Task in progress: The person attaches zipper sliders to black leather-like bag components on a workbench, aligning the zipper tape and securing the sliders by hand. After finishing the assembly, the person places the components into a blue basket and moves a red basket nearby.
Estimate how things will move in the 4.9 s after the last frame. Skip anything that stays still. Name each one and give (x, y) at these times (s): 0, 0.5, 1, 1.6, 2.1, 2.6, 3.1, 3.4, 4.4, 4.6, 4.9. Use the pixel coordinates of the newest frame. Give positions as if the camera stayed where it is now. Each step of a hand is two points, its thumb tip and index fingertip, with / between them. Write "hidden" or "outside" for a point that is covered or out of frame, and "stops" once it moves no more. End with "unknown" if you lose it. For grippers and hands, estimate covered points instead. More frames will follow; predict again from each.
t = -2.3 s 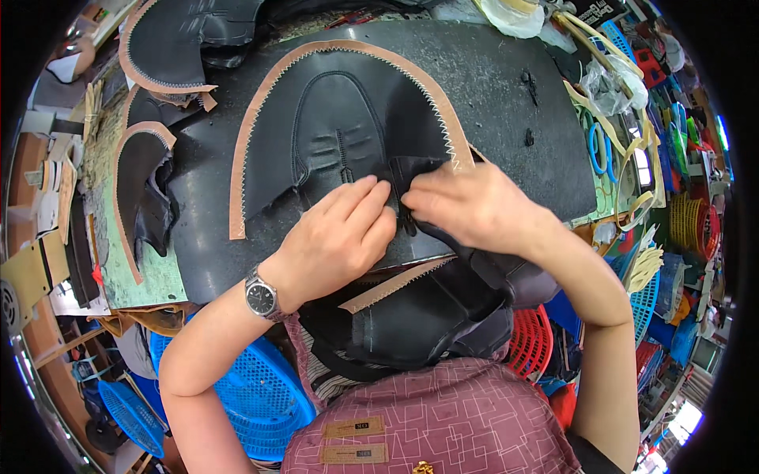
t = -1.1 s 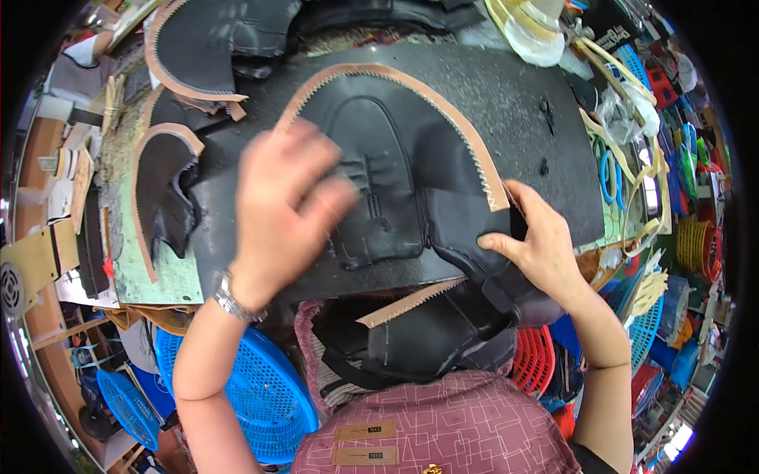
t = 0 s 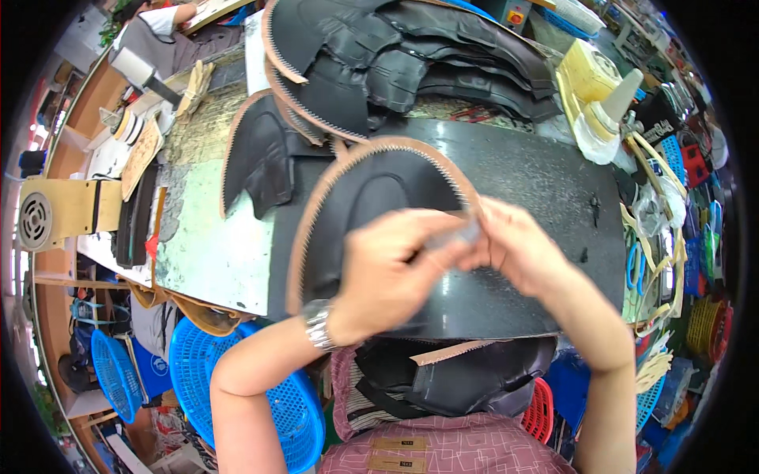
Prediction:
black leather shoe vamp with tan trim: (374, 213) (418, 229) (413, 223) (416, 228) (413, 229) (411, 231) (413, 230) stops
small black zipper slider: (584, 255) (584, 255) (584, 255) (584, 255) (584, 255) (584, 255) (556, 255) (507, 252) (498, 255) (492, 263) hidden
left hand: (446, 243)/(443, 218) (476, 249)/(470, 257) (464, 244)/(459, 244) (488, 290)/(529, 258) (469, 292)/(479, 277) (468, 287)/(474, 277) (477, 284)/(486, 267) (478, 279)/(486, 242) (481, 276)/(484, 246) (481, 274)/(486, 247) (489, 278)/(490, 270)
right hand: (486, 200)/(458, 196) (540, 263)/(542, 230) (482, 279)/(470, 274) (479, 277)/(476, 263) (564, 255)/(581, 251) (559, 253)/(576, 255) (552, 259)/(559, 247) (505, 260)/(511, 223) (500, 258)/(505, 225) (495, 269)/(500, 240) (495, 300)/(494, 289)

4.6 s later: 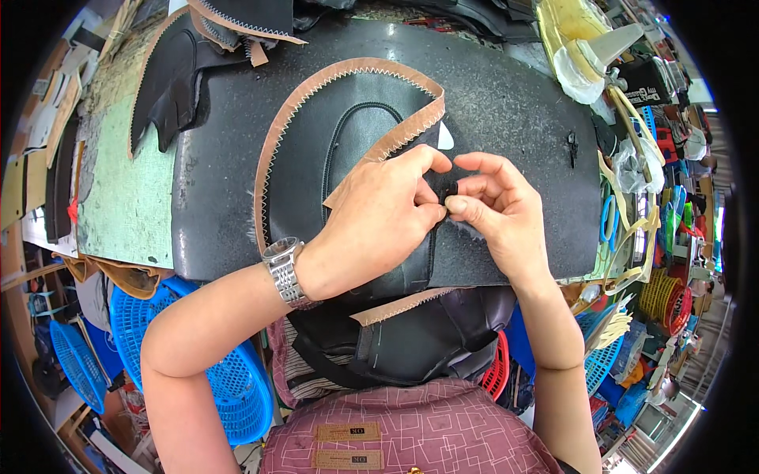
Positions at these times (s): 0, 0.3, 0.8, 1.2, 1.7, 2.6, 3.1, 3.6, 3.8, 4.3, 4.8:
black leather shoe vamp with tan trim: (350, 154) (351, 150) (354, 149) (358, 144) (357, 140) (361, 138) (360, 138) (363, 137) (363, 138) (353, 141) (344, 147)
black leather side panel with zipper tape: (429, 334) (429, 334) (441, 343) (496, 250) (495, 262) (492, 285) (492, 289) (493, 293) (489, 290) (485, 287) (484, 283)
small black zipper slider: (451, 190) hidden hidden hidden hidden (437, 217) (433, 222) (430, 223) (428, 222) hidden hidden
left hand: (434, 206)/(439, 171) (444, 211)/(445, 201) (450, 216)/(446, 214) (444, 234)/(440, 230) (437, 210)/(438, 210) (436, 199)/(432, 207) (437, 201)/(429, 209) (438, 197)/(429, 206) (434, 203)/(425, 209) (429, 208)/(418, 210) (439, 199)/(422, 203)
right hand: (452, 200)/(457, 164) (452, 240)/(453, 225) (419, 369)/(415, 337) (500, 187)/(515, 186) (461, 230)/(466, 213) (459, 267)/(456, 248) (456, 265)/(455, 250) (456, 281)/(459, 260) (455, 271)/(451, 255) (450, 246)/(454, 211) (439, 253)/(439, 239)

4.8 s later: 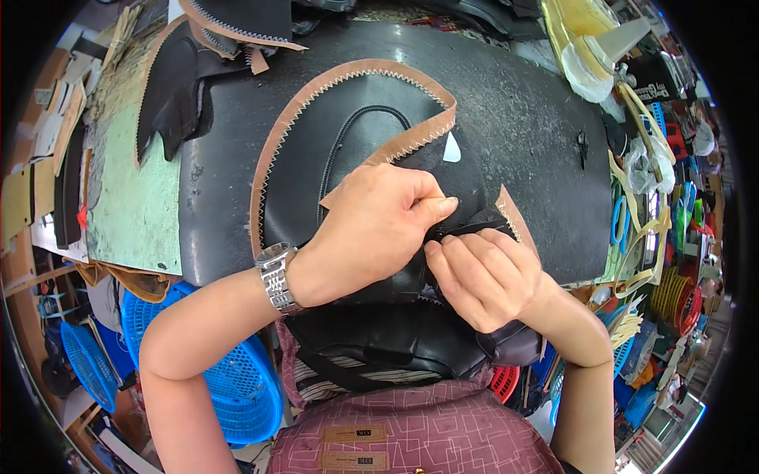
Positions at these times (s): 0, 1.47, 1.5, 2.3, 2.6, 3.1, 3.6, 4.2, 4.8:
black leather shoe vamp with tan trim: (350, 154) (352, 155) (352, 155) (353, 154) (359, 153) (352, 106) (358, 45) stops
black leather shoe vamp with tan trim: (173, 90) (173, 90) (173, 90) (173, 90) (173, 90) (173, 90) (173, 90) (105, 93) (367, 148)
black leather side panel with zipper tape: (492, 290) (483, 300) (483, 300) (489, 298) (487, 299) (491, 242) (494, 250) (524, 299) (524, 299)
left hand: (446, 206)/(429, 209) (453, 209)/(437, 207) (453, 209)/(438, 207) (449, 225)/(432, 219) (453, 217)/(444, 208) (432, 129)/(418, 122) (201, 80)/(195, 42) (81, 137)/(81, 109) (499, 207)/(450, 172)
right hand: (447, 260)/(446, 247) (456, 242)/(453, 233) (456, 242)/(453, 234) (456, 255)/(451, 244) (458, 259)/(456, 250) (437, 223)/(444, 211) (493, 226)/(522, 162) (556, 197)/(561, 155) (490, 227)/(488, 133)

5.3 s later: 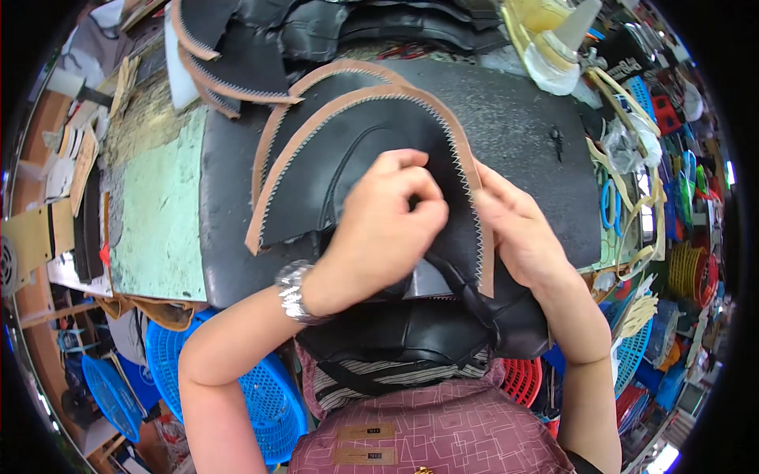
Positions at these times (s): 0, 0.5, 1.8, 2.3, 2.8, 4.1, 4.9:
black leather shoe vamp with tan trim: (368, 172) (371, 163) (357, 168) (360, 172) (355, 178) (348, 180) (347, 181)
small black zipper slider: (559, 149) (559, 149) (559, 149) (559, 147) (476, 198) (439, 204) (441, 204)
left hand: (441, 206)/(431, 205) (451, 228)/(443, 219) (412, 234)/(417, 203) (418, 236)/(411, 228) (429, 229)/(424, 218) (433, 221)/(425, 214) (431, 220)/(421, 214)
right hand: (479, 186)/(449, 152) (462, 194)/(449, 154) (440, 220)/(437, 211) (555, 150)/(566, 153) (480, 199)/(477, 193) (443, 199)/(438, 188) (438, 189)/(434, 186)

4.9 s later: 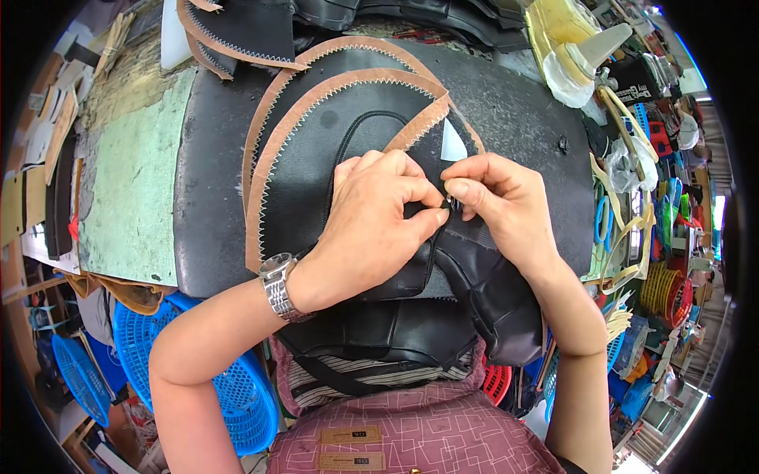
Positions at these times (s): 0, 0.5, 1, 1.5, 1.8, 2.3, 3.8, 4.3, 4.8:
black leather shoe vamp with tan trim: (353, 164) (353, 165) (353, 165) (353, 164) (352, 163) (351, 162) (355, 159) (357, 160) (369, 156)
black leather side panel with zipper tape: (379, 332) (379, 332) (379, 332) (379, 332) (379, 332) (379, 332) (537, 253) (502, 269) (497, 303)
small black zipper slider: (453, 201) (475, 204) (527, 144) (457, 196) (459, 196) (453, 201) hidden hidden (438, 217)
left hand: (439, 217)/(428, 209) (443, 220)/(433, 209) (433, 220)/(424, 214) (435, 216)/(425, 208) (437, 216)/(428, 208) (438, 216)/(429, 208) (438, 211)/(442, 207) (426, 237)/(425, 229) (430, 199)/(429, 209)
right hand: (452, 185)/(446, 181) (467, 189)/(459, 179) (512, 128)/(505, 128) (458, 180)/(449, 172) (459, 177)/(450, 171) (453, 182)/(445, 177) (549, 269)/(553, 146) (455, 231)/(453, 174) (462, 273)/(481, 249)

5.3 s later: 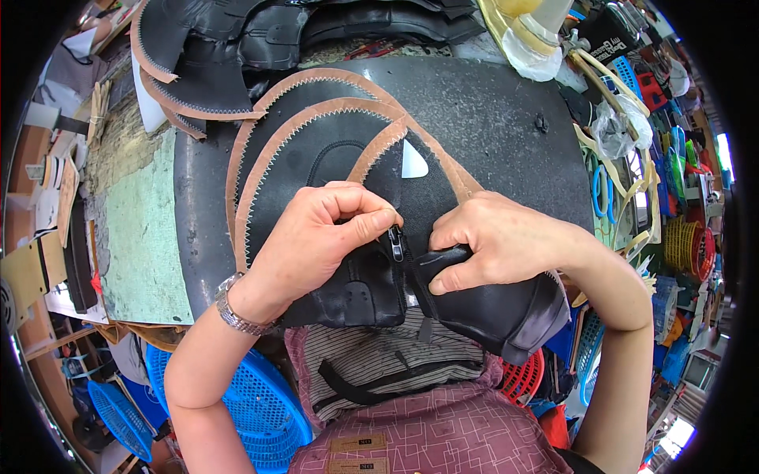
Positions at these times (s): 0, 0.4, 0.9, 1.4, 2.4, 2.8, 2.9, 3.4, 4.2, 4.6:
black leather side panel with zipper tape: (492, 302) (491, 302) (493, 297) (480, 289) (469, 280) (466, 278) (466, 278) (477, 280) (473, 280) (482, 284)
small black zipper slider: (396, 243) (395, 240) (403, 254) (403, 267) (403, 293) (403, 293) (403, 293) hidden hidden hidden
left hand: (393, 216)/(392, 229) (394, 219)/(391, 232) (399, 231)/(388, 230) (394, 224)/(389, 227) (398, 212)/(385, 206) (389, 200)/(381, 200) (387, 200)/(381, 200) (397, 207)/(384, 202) (404, 204)/(395, 205) (411, 218)/(409, 210)
right hand: (440, 285)/(465, 252) (437, 288)/(463, 253) (438, 263)/(460, 247) (421, 273)/(412, 257) (491, 254)/(499, 222) (487, 272)/(493, 242) (485, 271)/(497, 233) (420, 298)/(420, 289) (414, 291)/(423, 286) (428, 295)/(425, 282)

